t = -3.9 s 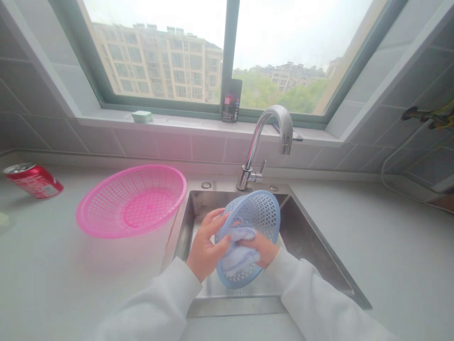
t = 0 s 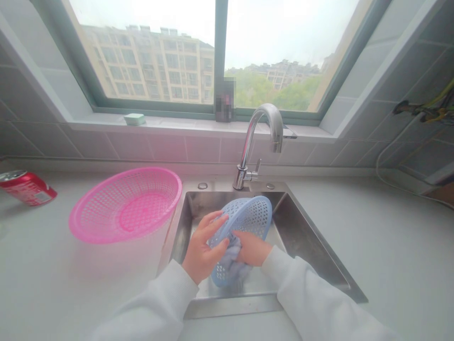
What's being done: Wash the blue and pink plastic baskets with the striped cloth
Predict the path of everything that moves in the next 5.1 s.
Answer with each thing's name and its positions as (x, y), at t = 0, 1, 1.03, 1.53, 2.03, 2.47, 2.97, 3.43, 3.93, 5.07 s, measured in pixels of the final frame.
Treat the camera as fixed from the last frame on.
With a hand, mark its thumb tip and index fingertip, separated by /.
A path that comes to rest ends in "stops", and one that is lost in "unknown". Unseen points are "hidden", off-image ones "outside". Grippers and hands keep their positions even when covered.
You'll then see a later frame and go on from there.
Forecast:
blue plastic basket: (240, 239) (242, 243) (242, 245) (241, 238) (250, 239) (252, 233) (245, 239) (246, 238) (247, 240) (250, 235)
pale lavender striped cloth: (234, 260) (235, 264) (233, 268) (257, 225) (243, 228) (240, 234) (236, 246) (232, 256) (236, 247) hidden
left hand: (226, 238)/(229, 218) (234, 244)/(233, 219) (236, 246)/(234, 218) (244, 260)/(232, 212) (238, 256)/(228, 210) (230, 240)/(226, 209) (229, 239)/(229, 215) (226, 239)/(226, 214) (227, 237)/(227, 214) (227, 244)/(229, 217)
right hand: (226, 257)/(218, 243) (223, 258)/(216, 250) (223, 258)/(216, 250) (242, 217)/(233, 219) (240, 220)/(231, 213) (233, 225)/(226, 220) unknown

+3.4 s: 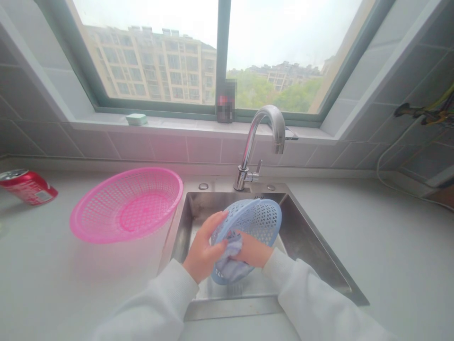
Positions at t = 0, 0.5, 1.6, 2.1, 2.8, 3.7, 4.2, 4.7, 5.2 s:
blue plastic basket: (246, 240) (248, 241) (250, 236) (251, 237) (246, 237) (247, 240) (246, 240) (240, 226) (244, 238)
pale lavender striped cloth: (233, 257) (236, 249) hidden (239, 247) (232, 253) (234, 258) (232, 256) (245, 237) (234, 255)
left hand: (227, 240)/(227, 215) (227, 238)/(228, 215) (228, 245)/(230, 218) (226, 243)/(229, 217) (225, 234)/(223, 212) (226, 237)/(224, 214) (228, 238)/(225, 214) (239, 252)/(230, 211) (231, 242)/(229, 212)
right hand: (222, 254)/(212, 239) (228, 238)/(223, 228) unknown

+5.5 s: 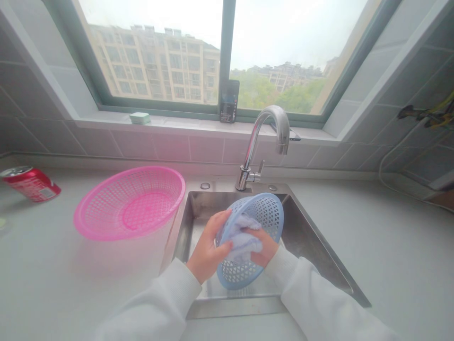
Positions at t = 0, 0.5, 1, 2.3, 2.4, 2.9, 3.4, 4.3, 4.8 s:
pale lavender striped cloth: (243, 239) (237, 249) (233, 255) (237, 255) (241, 246) (238, 253) (234, 258) (237, 261) (237, 261)
right hand: (233, 230)/(226, 227) (228, 244)/(223, 236) (226, 249)/(223, 236) (227, 248)/(220, 233) (229, 241)/(221, 232) (227, 248)/(219, 234) (226, 252)/(219, 237) (229, 257)/(219, 246) unknown

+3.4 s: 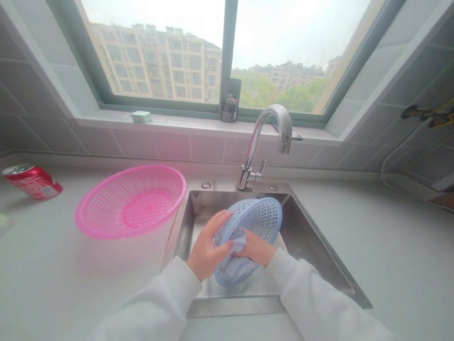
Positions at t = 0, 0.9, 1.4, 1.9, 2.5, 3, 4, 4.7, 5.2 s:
blue plastic basket: (248, 240) (247, 240) (247, 245) (246, 242) (246, 245) (246, 242) (245, 239) (241, 220) (251, 230)
pale lavender striped cloth: (235, 258) (237, 261) (238, 261) (239, 261) (240, 262) (240, 261) hidden (253, 233) (249, 228)
left hand: (232, 240)/(232, 214) (232, 240)/(230, 213) (233, 243)/(232, 215) (232, 240)/(229, 216) (233, 240)/(228, 215) (231, 238)/(226, 214) (232, 238)/(226, 213) (242, 248)/(234, 212) (234, 242)/(234, 211)
right hand: (227, 251)/(220, 236) (229, 257)/(220, 246) unknown

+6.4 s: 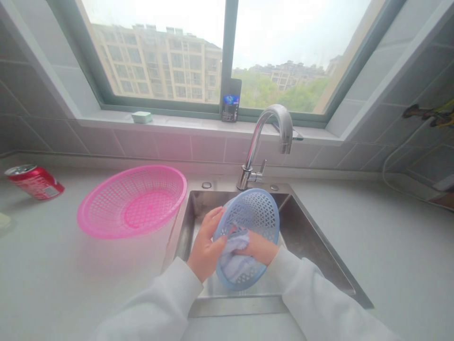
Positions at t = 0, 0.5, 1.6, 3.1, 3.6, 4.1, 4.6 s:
blue plastic basket: (247, 238) (248, 240) (251, 242) (259, 238) (252, 238) (249, 236) (249, 236)
pale lavender striped cloth: (235, 256) (239, 254) (240, 247) (249, 233) (238, 249) (238, 254) (239, 253)
left hand: (227, 235)/(230, 212) (234, 244)/(234, 216) (232, 237)/(230, 214) (240, 252)/(231, 209) (233, 234)/(228, 207) (235, 235)/(227, 207) unknown
right hand: (228, 252)/(222, 241) (230, 250)/(224, 232) (230, 241)/(224, 232) (243, 225)/(236, 220) (232, 245)/(232, 232) (232, 251)/(230, 239) (232, 250)/(227, 239)

